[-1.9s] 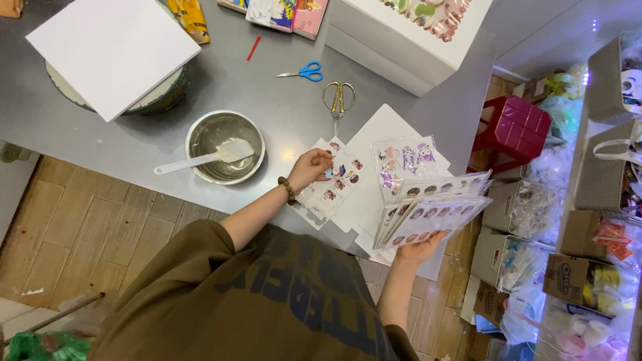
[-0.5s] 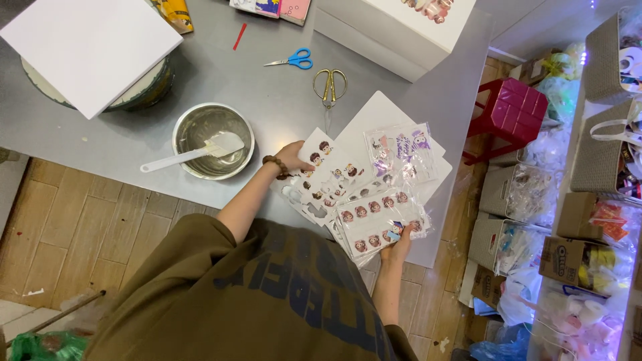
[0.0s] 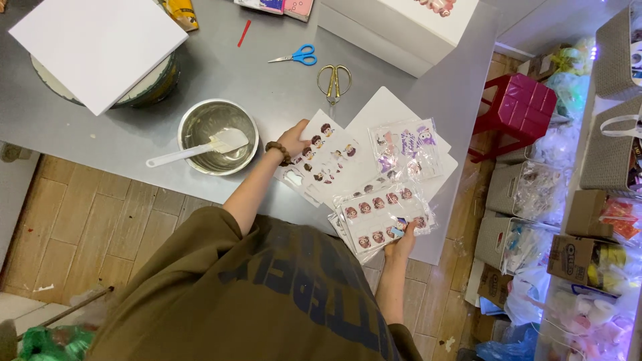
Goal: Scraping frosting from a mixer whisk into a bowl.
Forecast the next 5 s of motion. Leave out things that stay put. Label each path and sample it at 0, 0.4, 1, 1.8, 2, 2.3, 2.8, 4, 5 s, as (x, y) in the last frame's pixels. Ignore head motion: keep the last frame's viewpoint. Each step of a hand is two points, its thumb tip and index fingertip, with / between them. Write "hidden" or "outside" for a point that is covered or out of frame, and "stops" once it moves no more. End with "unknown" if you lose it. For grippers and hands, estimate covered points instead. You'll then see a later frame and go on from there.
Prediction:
stack of cartoon sticker sheets: (383, 217) (383, 217) (381, 216) (381, 207) (367, 209) (361, 206) (323, 209) (279, 209) (313, 222)
thin rubber band: hidden hidden hidden hidden hidden hidden (402, 229) (364, 204) hidden
left hand: (311, 144)/(311, 128) (311, 133)/(310, 136) (323, 156)/(316, 127) (376, 192)/(368, 175) (358, 206)/(355, 179) (353, 198)/(354, 178) (327, 192)/(344, 181) (275, 198)/(299, 181) (310, 212)/(356, 159)
right hand: (417, 221)/(404, 212) (417, 221)/(405, 210) (414, 218)/(402, 209) (395, 211)/(409, 202) (389, 207)/(405, 202) (384, 207)/(398, 200) (401, 230)/(411, 224) (371, 202)/(381, 198) (352, 193)/(360, 161)

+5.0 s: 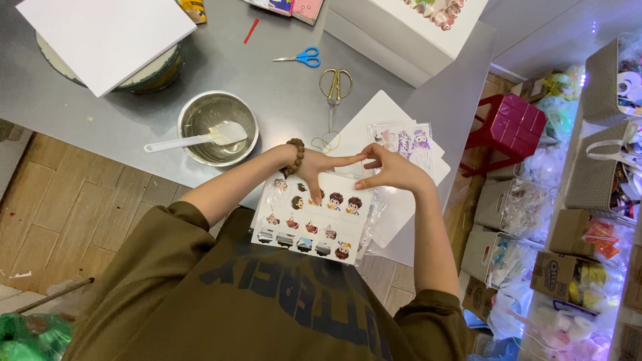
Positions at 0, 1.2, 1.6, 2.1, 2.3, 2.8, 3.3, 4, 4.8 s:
stack of cartoon sticker sheets: (315, 216) (268, 189) (267, 187) (262, 188) (262, 189) (268, 185) (325, 195) (323, 201) (303, 172)
purple birthday topper sheet in plastic sleeve: (403, 144) (417, 161) (388, 114) (391, 121) (405, 119) (407, 170) (388, 178) (394, 188) (413, 128)
small pink figure sticker sheet: hidden (376, 160) (365, 104) stops
left hand: (313, 206)/(360, 157) (260, 182)/(275, 139) (257, 180)/(268, 139) (253, 181)/(263, 141) (252, 181)/(262, 141) (258, 177)/(266, 136) (320, 186)/(335, 166) (319, 193)/(333, 174) (291, 165)/(301, 142)
right hand: (356, 188)/(363, 159) (426, 183)/(445, 182) (412, 157)/(412, 154) (356, 134)/(367, 126) (396, 137)/(397, 135) (401, 197)/(412, 178) (372, 206)/(376, 189) (389, 211)/(391, 205) (421, 159)/(420, 154)

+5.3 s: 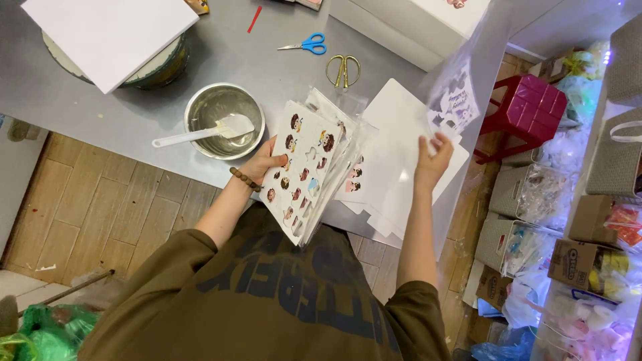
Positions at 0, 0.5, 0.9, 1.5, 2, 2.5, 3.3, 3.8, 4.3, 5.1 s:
stack of cartoon sticker sheets: (306, 168) (304, 163) (303, 156) (274, 162) (323, 157) (351, 176) (365, 247) (360, 246) (371, 249) (385, 250)
small pink figure sticker sheet: (353, 178) (349, 173) (359, 168) (324, 163) hidden hidden hidden hidden hidden hidden
left hand: (287, 159)/(299, 137) (286, 152)/(296, 137) (284, 147)/(292, 133) (251, 155)/(258, 136) (300, 154)/(298, 133) (340, 175)/(335, 145) (394, 220)/(409, 209) (393, 219)/(408, 205) (355, 179)/(332, 159) (323, 195)/(304, 184)
right hand: (418, 140)/(431, 138) (355, 173)/(366, 170) (369, 167)/(373, 151) (324, 171)/(346, 155) (351, 175)/(349, 157) (369, 184)/(369, 172) (379, 233)/(379, 227) (375, 234)/(379, 231) (387, 241)/(377, 229) (402, 241)/(394, 228)

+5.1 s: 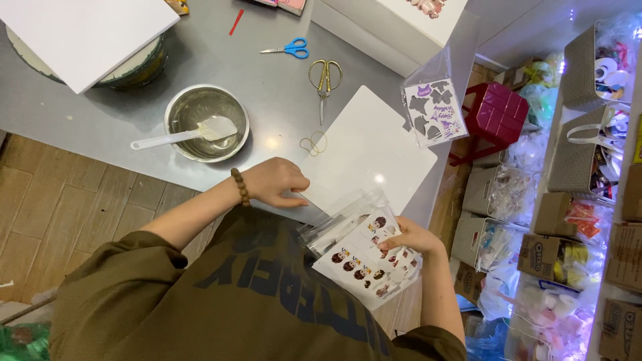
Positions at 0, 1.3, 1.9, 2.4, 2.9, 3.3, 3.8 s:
stack of cartoon sticker sheets: (365, 255) (359, 189) (326, 183) (320, 178) (320, 178) (323, 179) (334, 185)
graduation figure sticker sheet: hidden hidden (363, 195) (420, 193) (414, 187) (387, 187) (368, 199)
left hand: (306, 200)/(286, 189) (339, 174)/(328, 151) (307, 167)/(317, 161) (301, 163)/(317, 165) (300, 161)/(316, 164) (302, 158)/(318, 160) (310, 164)/(325, 165)
right hand: (381, 246)/(373, 233) (367, 193)/(372, 184) (376, 190)/(371, 182) (442, 213)/(447, 199) (428, 208)/(442, 199) (404, 200)/(409, 192) (377, 190)/(400, 181)

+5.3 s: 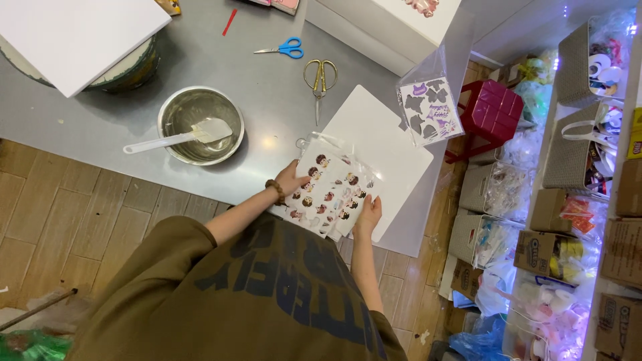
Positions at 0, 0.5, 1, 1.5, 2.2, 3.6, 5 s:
stack of cartoon sticker sheets: (329, 193) (331, 195) (308, 181) (308, 162) (297, 155) (327, 183) (352, 191)
left hand: (311, 177)/(304, 163) (320, 189)/(311, 165) (288, 163)/(286, 145) (288, 150)/(288, 107) (282, 135)/(301, 106) (316, 172)/(308, 147) (349, 166)/(338, 115)
right hand: (369, 194)/(372, 191) (363, 196)/(368, 191) (369, 195)/(377, 192) (370, 195)/(379, 194) (376, 186)/(388, 183) (350, 183)/(349, 182) (364, 186)/(378, 174)

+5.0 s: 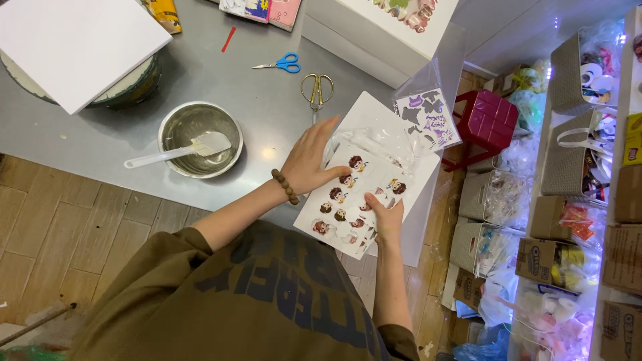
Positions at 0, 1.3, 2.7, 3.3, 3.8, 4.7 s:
stack of cartoon sticker sheets: (356, 199) (361, 248) (355, 202) (349, 200) (346, 204) (387, 182)
thin rubber band: hidden hidden (347, 190) (349, 199) (346, 201) (387, 180)
left hand: (352, 173)/(341, 124) (295, 211)/(284, 189) (341, 186)/(345, 149) (326, 185)/(331, 171) (324, 189)/(327, 164) (314, 162)/(304, 140)
right hand: (368, 194)/(381, 181) (365, 249)/(365, 221) (374, 209)/(379, 198) (366, 229)/(372, 205) (408, 235)/(403, 232) (405, 197)/(417, 193)

